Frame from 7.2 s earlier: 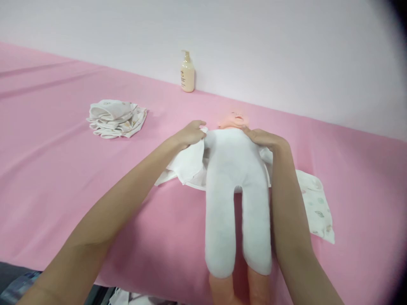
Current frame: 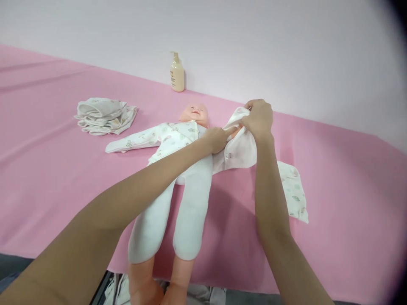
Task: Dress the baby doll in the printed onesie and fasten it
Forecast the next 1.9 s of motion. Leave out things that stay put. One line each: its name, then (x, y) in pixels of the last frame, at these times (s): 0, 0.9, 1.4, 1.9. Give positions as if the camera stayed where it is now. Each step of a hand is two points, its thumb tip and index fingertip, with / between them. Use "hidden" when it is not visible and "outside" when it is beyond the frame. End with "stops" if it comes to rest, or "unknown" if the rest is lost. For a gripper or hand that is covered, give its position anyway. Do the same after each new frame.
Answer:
printed long-sleeved baby top: (181, 137) (188, 140) (195, 143) (200, 149)

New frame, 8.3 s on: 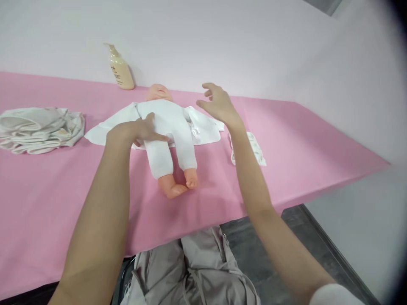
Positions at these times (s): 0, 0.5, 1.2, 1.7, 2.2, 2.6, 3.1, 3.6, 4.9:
printed baby pants: (253, 149) (246, 146) (203, 87) (135, 93) (166, 104) (162, 105) (159, 104) (166, 115) (185, 123)
right hand: (199, 104)/(200, 88) (236, 156)/(235, 150) (215, 42)/(205, 43) (133, 20)/outside outside (180, 23)/(228, 18) unknown

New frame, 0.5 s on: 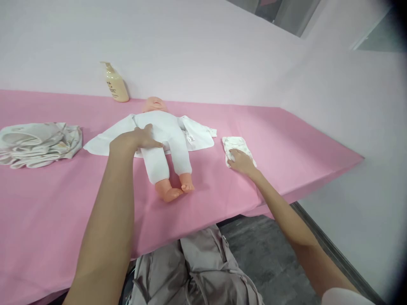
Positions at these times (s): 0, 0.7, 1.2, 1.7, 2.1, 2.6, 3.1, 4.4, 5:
printed baby pants: (238, 150) (197, 107) (147, 114) (172, 121) (170, 123) (169, 123) (173, 129) (185, 134) (181, 146)
right hand: (230, 160)/(229, 154) (204, 76)/(197, 77) (146, 65)/(150, 38) (173, 54)/(189, 56) (180, 70)/(211, 74) (187, 32)/(210, 69) (171, 62)/(191, 82) (220, 94)/(225, 91) (169, 101)/(181, 110)

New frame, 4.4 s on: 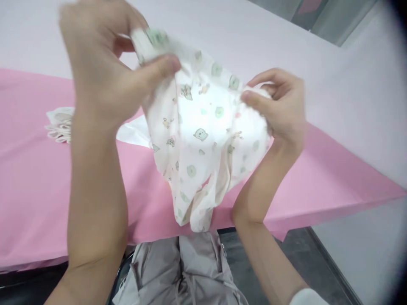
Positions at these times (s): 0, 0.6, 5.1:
printed baby pants: (203, 131) (197, 142) (197, 136)
left hand: (168, 71)/(155, 56) (194, 88)/(179, 84) (177, 90)/(194, 101)
right hand: (245, 97)/(250, 94) (193, 99)/(203, 108) (157, 92)/(184, 101)

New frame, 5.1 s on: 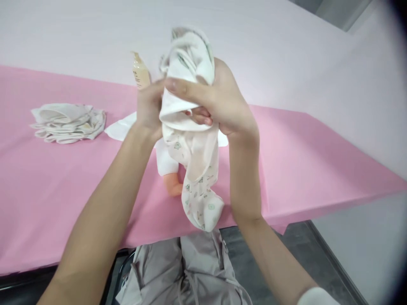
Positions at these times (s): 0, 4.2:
baby doll: (167, 159) (166, 112)
printed baby pants: (194, 131) (168, 157)
right hand: (141, 75)/(177, 89) (143, 89)/(159, 70)

